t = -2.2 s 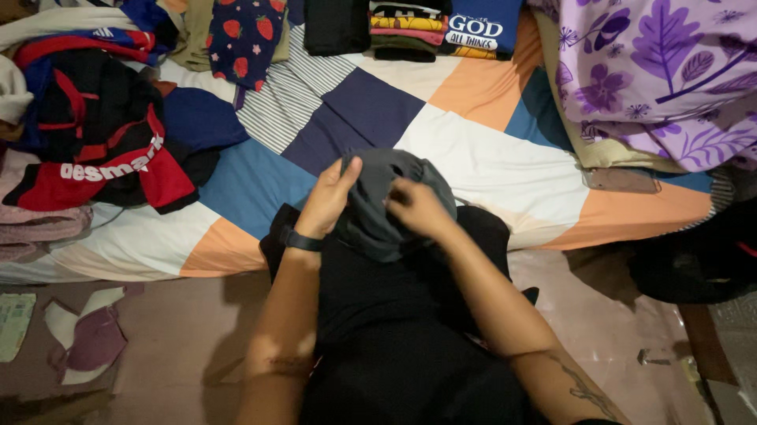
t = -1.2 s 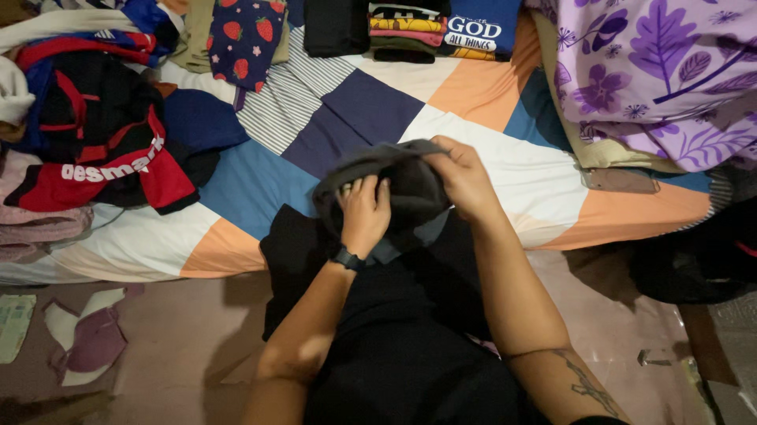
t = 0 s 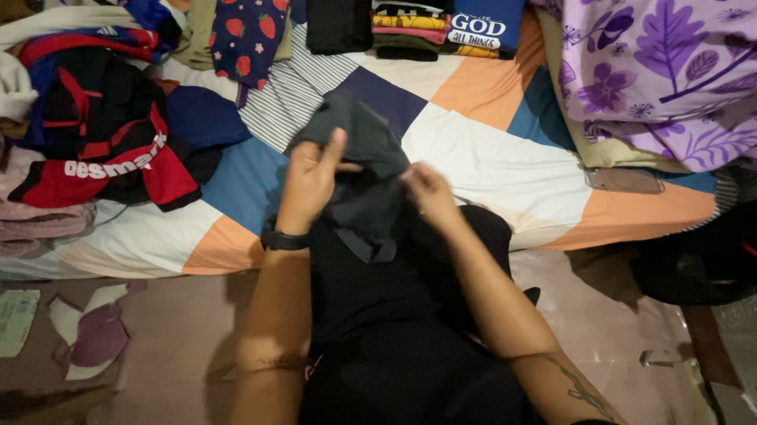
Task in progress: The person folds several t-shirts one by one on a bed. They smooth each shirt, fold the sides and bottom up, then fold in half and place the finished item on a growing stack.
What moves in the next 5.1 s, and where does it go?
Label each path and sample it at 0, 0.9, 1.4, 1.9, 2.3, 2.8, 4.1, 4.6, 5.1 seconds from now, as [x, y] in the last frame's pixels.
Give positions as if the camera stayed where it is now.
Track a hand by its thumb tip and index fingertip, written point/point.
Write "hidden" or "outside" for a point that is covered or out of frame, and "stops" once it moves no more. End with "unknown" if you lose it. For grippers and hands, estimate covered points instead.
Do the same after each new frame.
dark grey t-shirt: [361, 175] [402, 199] [423, 204] [401, 199] [397, 199] [405, 203] [368, 175] [380, 179] [348, 154]
left hand: [336, 135]/[347, 141] [362, 173]/[359, 160] [359, 192]/[355, 205] [369, 182]/[372, 182] [376, 186]/[363, 146] [384, 192]/[382, 174] [216, 176]/[221, 172] [250, 207]/[257, 213] outside/[6, 68]
right hand: [406, 174]/[407, 176] [448, 148]/[432, 157] [523, 156]/[498, 178] [423, 192]/[428, 183] [403, 197]/[405, 189] [396, 196]/[399, 183] [484, 192]/[489, 190] [521, 189]/[513, 192] [687, 32]/[673, 12]

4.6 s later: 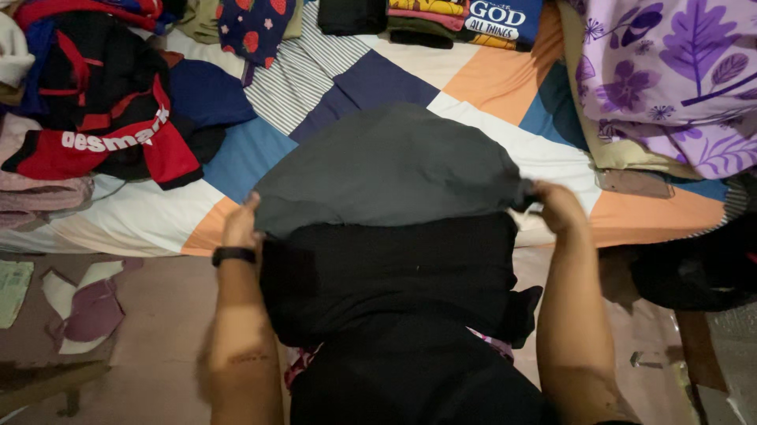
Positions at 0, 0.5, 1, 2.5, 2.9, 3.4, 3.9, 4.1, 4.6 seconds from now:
dark grey t-shirt: [390, 169] [370, 147] [372, 43] [395, 170] [386, 162] [384, 156] [407, 146] [409, 188] [409, 17]
left hand: [254, 192]/[261, 198] outside outside [210, 221]/[217, 203] [272, 166]/[260, 177] [236, 170]/[234, 177] [126, 65]/[67, 27] [202, 77]/[160, 57] outside
right hand: [535, 186]/[526, 188] [745, 30]/[730, 7] [723, 52]/[710, 52] [615, 216]/[615, 194] [533, 140]/[505, 160] [550, 147]/[548, 149] [710, 69]/[728, 49] [633, 73]/[654, 58] [625, 19]/[645, 4]

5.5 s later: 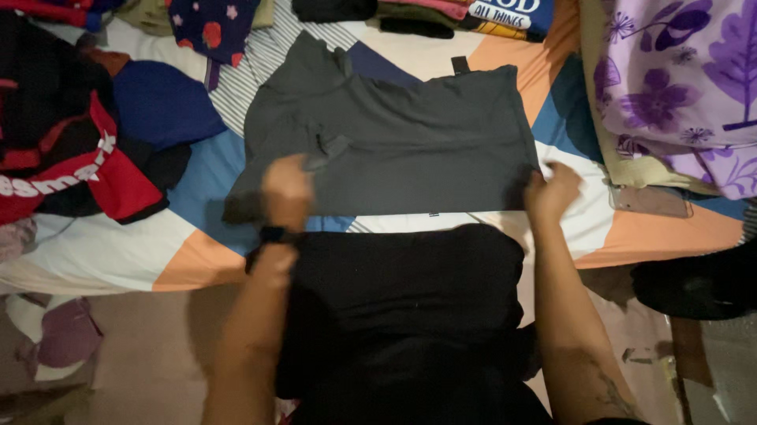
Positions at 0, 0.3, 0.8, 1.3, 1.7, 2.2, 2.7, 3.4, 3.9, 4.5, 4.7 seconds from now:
left hand: [307, 172]/[301, 156] [382, 196]/[376, 168] [293, 197]/[279, 166] [281, 196]/[266, 168] [286, 200]/[275, 172] [283, 204]/[274, 182] [237, 183]/[235, 183] [246, 122]/[244, 123] [244, 104]/[232, 89] [277, 78]/[268, 82] [272, 70]/[264, 70]
right hand: [538, 172]/[547, 160] [446, 181]/[446, 154] [490, 168]/[514, 144] [363, 150]/[369, 125] [312, 138]/[317, 109] [299, 211]/[296, 194] [423, 187]/[448, 166] [426, 188]/[455, 159] [478, 107]/[481, 104] [527, 77]/[528, 69] [526, 80]/[524, 75]

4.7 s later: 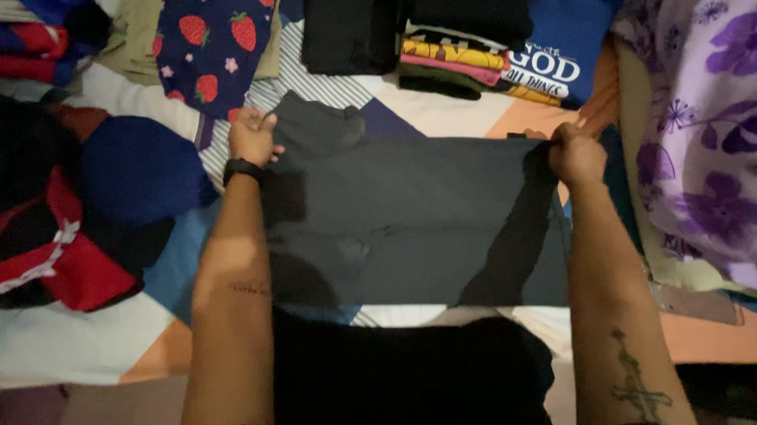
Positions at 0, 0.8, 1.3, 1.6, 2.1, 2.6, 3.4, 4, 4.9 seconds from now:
dark grey t-shirt: [402, 215] [406, 253] [399, 253] [413, 255] [409, 262] [407, 260] [383, 253] [391, 251] [351, 260]
left hand: [273, 119]/[262, 119] [259, 252]/[255, 258] [245, 193]/[242, 195] [262, 220]/[250, 216] [291, 251]/[276, 224] [278, 230]/[258, 208] [415, 289]/[412, 276] [438, 274]/[432, 250] [409, 276]/[397, 249]
right hand: [559, 143]/[557, 137] [578, 284]/[569, 272] [394, 253]/[399, 231] [353, 269]/[357, 248] [359, 249]/[370, 224] [352, 259]/[370, 219] [536, 208]/[550, 211] [535, 245]/[540, 232] [406, 266]/[427, 223]

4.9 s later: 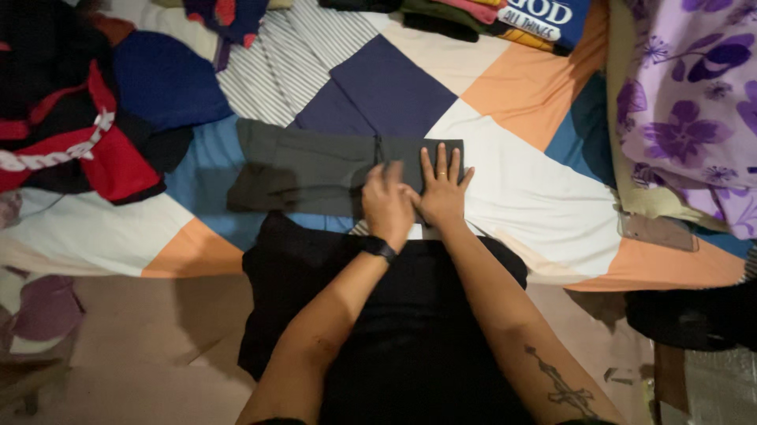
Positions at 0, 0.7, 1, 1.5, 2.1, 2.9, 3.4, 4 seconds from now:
dark grey t-shirt: [352, 175] [356, 174] [356, 173] [344, 167] [289, 152] [293, 159] [343, 158] [415, 138]
left hand: [405, 191]/[396, 164] [248, 188]/[246, 187] [238, 198]/[225, 186] [295, 129]/[317, 127] [253, 138]/[246, 116] [272, 171]/[264, 149] [321, 147]/[333, 141] [384, 172]/[375, 144]
right hand: [403, 187]/[425, 149] [406, 181]/[432, 149] [421, 176]/[453, 148] [433, 137]/[436, 135] [297, 196]/[317, 141] [321, 144]/[329, 139] [331, 265]/[342, 249] [450, 129]/[429, 122]

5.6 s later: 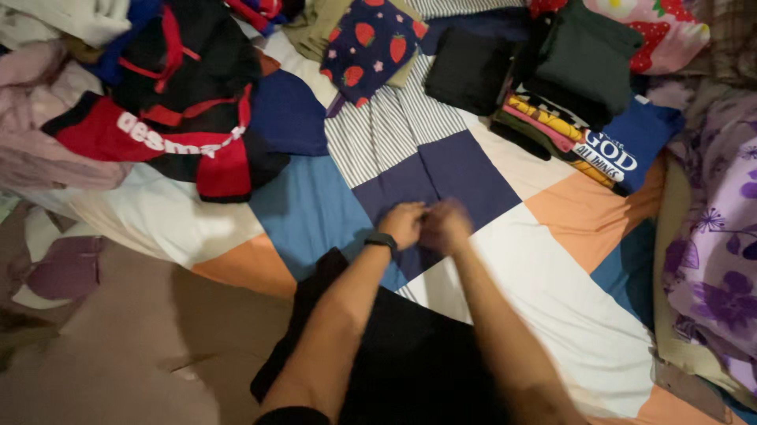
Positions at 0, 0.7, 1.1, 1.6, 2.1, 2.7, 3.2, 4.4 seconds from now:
navy blue shorts: [290, 114] [274, 131] [428, 315] outside [570, 361] [498, 341] [519, 384] [505, 290]
left hand: [419, 221]/[429, 206] [314, 172]/[309, 174] [424, 312]/[443, 291] [430, 324]/[437, 318] [486, 346]/[486, 335] [471, 304]/[484, 279] [448, 248]/[460, 221] [354, 149]/[363, 138]
right hand: [423, 233]/[426, 226] [379, 255]/[394, 229] [427, 305]/[427, 281] outside/[705, 410] [672, 356]/[729, 310] [525, 376]/[524, 324] outside [690, 252]/[702, 239]

